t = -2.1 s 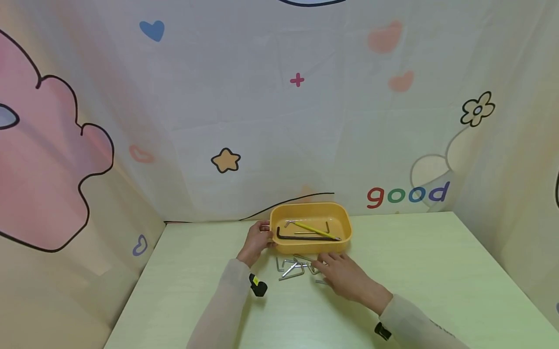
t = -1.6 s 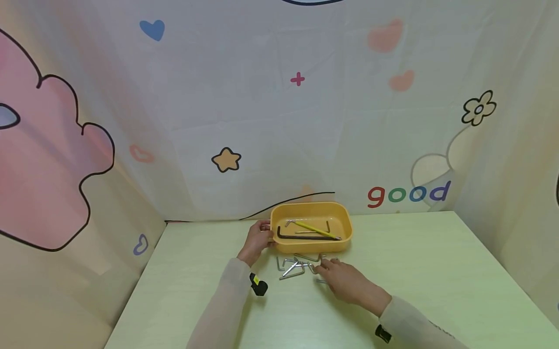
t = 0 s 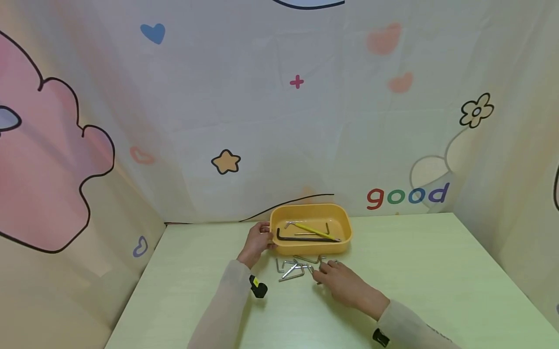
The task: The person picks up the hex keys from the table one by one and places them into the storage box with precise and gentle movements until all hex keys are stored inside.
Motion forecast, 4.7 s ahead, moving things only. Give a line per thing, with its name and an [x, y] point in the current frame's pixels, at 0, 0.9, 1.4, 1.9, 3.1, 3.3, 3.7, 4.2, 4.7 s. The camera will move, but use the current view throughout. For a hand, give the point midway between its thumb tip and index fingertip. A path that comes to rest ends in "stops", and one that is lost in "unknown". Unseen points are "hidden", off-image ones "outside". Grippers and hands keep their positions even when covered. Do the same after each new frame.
right hand: [320, 273] [322, 266] [325, 256] [321, 244] [319, 220] [319, 218] [318, 215] [318, 219] [315, 219]

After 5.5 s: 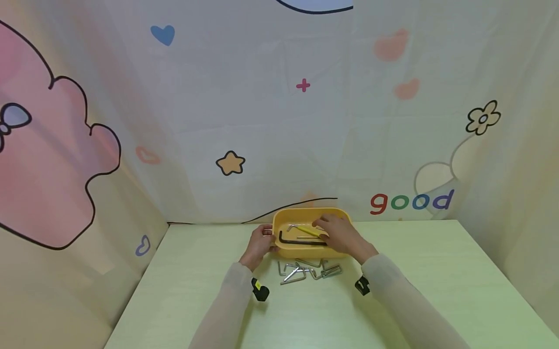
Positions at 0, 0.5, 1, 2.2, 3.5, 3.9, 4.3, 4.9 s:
silver hex key: [331, 269] [331, 269] [331, 269] [331, 269] [326, 273] [325, 272] [323, 267] [315, 264]
right hand: [316, 228] [316, 235] [320, 248] [329, 268] [331, 271] [328, 268] [328, 265] [328, 258]

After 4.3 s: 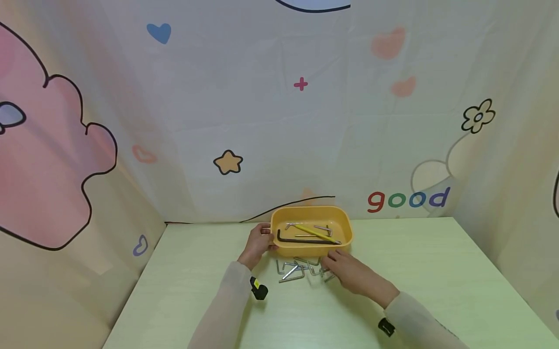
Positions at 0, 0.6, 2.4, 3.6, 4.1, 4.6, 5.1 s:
silver hex key: [321, 266] [313, 262] [307, 226] [303, 227] [304, 235] stops
right hand: [326, 263] [327, 256] [320, 223] [315, 224] [314, 222] [315, 224] [318, 228]

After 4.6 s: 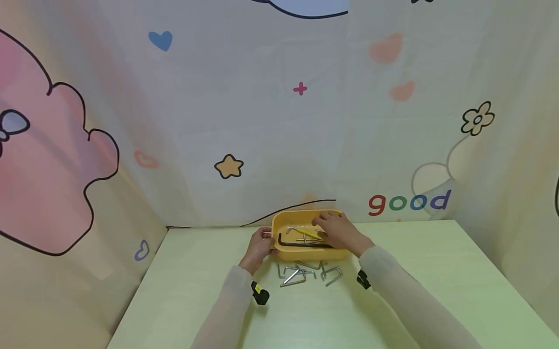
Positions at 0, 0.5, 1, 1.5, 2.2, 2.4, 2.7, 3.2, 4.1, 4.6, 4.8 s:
right hand: [315, 227] [318, 231] [320, 239] [325, 251] [332, 268] [333, 271] [334, 273] [333, 275] [333, 275] [332, 268] [332, 265]

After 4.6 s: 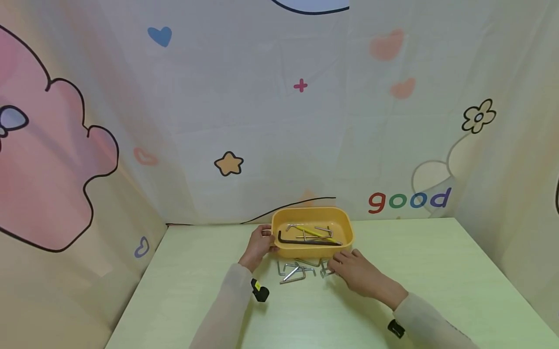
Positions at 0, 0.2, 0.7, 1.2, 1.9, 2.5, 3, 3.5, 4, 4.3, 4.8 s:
silver hex key: [329, 273] [329, 269] [329, 254] [328, 238] [322, 225] [316, 223] [313, 224] hidden hidden hidden hidden
right hand: [332, 266] [331, 262] [332, 249] [333, 235] [324, 222] [319, 219] [317, 220] [314, 221] [314, 223] [314, 226] [315, 236]

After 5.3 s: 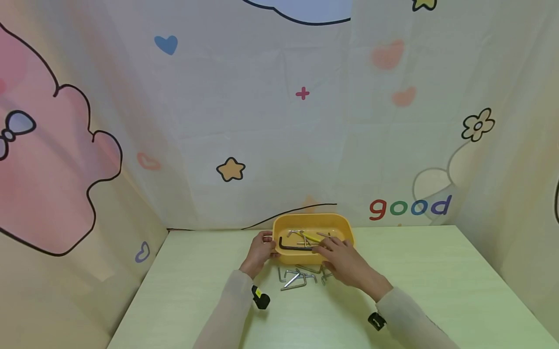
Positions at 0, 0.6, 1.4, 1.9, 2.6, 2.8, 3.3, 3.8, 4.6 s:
right hand: [318, 253] [322, 264] [328, 273] [332, 274] [332, 273] [332, 274] [331, 272] [331, 267] [330, 259]

